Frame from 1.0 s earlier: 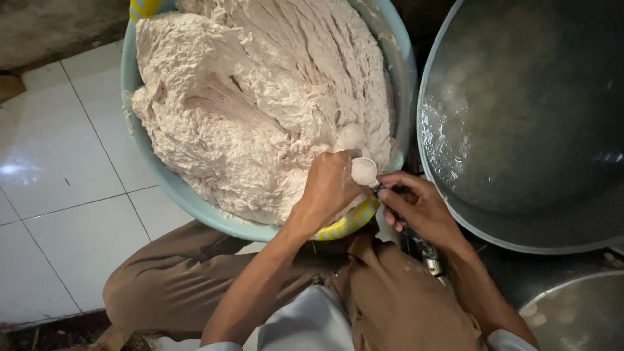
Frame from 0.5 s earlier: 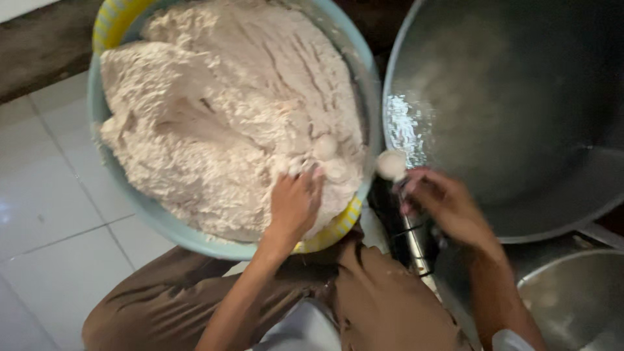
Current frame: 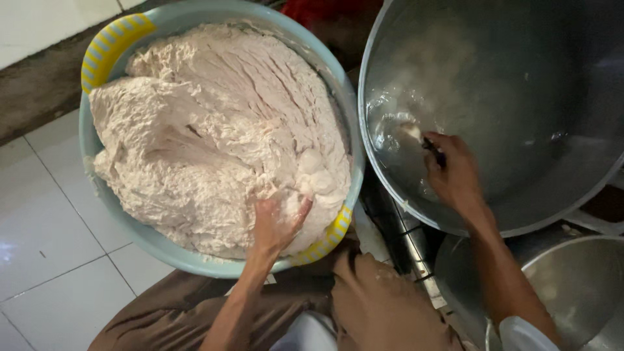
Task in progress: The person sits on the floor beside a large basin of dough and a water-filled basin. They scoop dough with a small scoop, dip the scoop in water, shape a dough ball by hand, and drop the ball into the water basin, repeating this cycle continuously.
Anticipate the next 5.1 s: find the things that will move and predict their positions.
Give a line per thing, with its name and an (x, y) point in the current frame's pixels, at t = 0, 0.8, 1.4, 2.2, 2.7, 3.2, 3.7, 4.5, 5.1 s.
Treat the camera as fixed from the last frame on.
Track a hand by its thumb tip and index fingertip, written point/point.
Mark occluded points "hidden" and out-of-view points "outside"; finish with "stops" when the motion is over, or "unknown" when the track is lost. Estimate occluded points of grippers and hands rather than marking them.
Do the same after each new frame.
small scoop with black handle: (427, 145) (357, 209) (372, 217) (408, 155) (351, 197) (362, 221) (345, 201) (360, 227) (381, 168)
left hand: (301, 201)/(296, 205) (339, 200)/(334, 189) (318, 195)/(315, 184) (312, 189)/(309, 175) (341, 191)/(334, 175) (328, 203)/(319, 191) (311, 185)/(313, 183) (327, 205)/(318, 193) (282, 197)/(277, 195)
right hand: (426, 151)/(426, 131) (355, 211)/(349, 201) (370, 214)/(362, 206) (403, 159)/(404, 142) (352, 207)/(351, 188) (351, 211)/(344, 205) (340, 205)/(338, 183) (344, 213)/(340, 215) (385, 177)/(385, 168)

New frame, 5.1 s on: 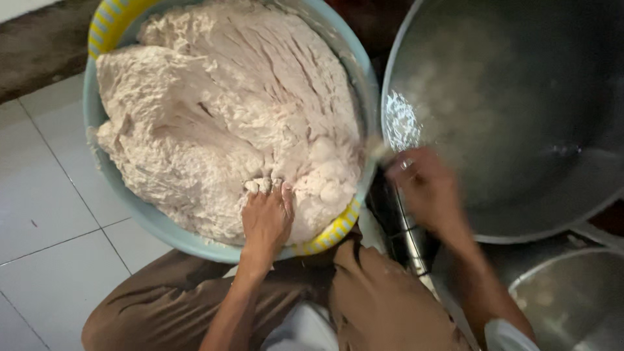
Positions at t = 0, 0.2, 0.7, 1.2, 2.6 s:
small scoop with black handle: (392, 163) (466, 127) (360, 189) (363, 208) (367, 184)
left hand: (288, 184)/(282, 181) (298, 194)/(291, 193) (332, 176)/(329, 174) (340, 199)/(335, 180) (336, 174)/(330, 177)
right hand: (394, 173)/(395, 163) (463, 134)/(467, 116) (356, 194)/(360, 174) (357, 205)/(352, 194) (366, 190)/(371, 170)

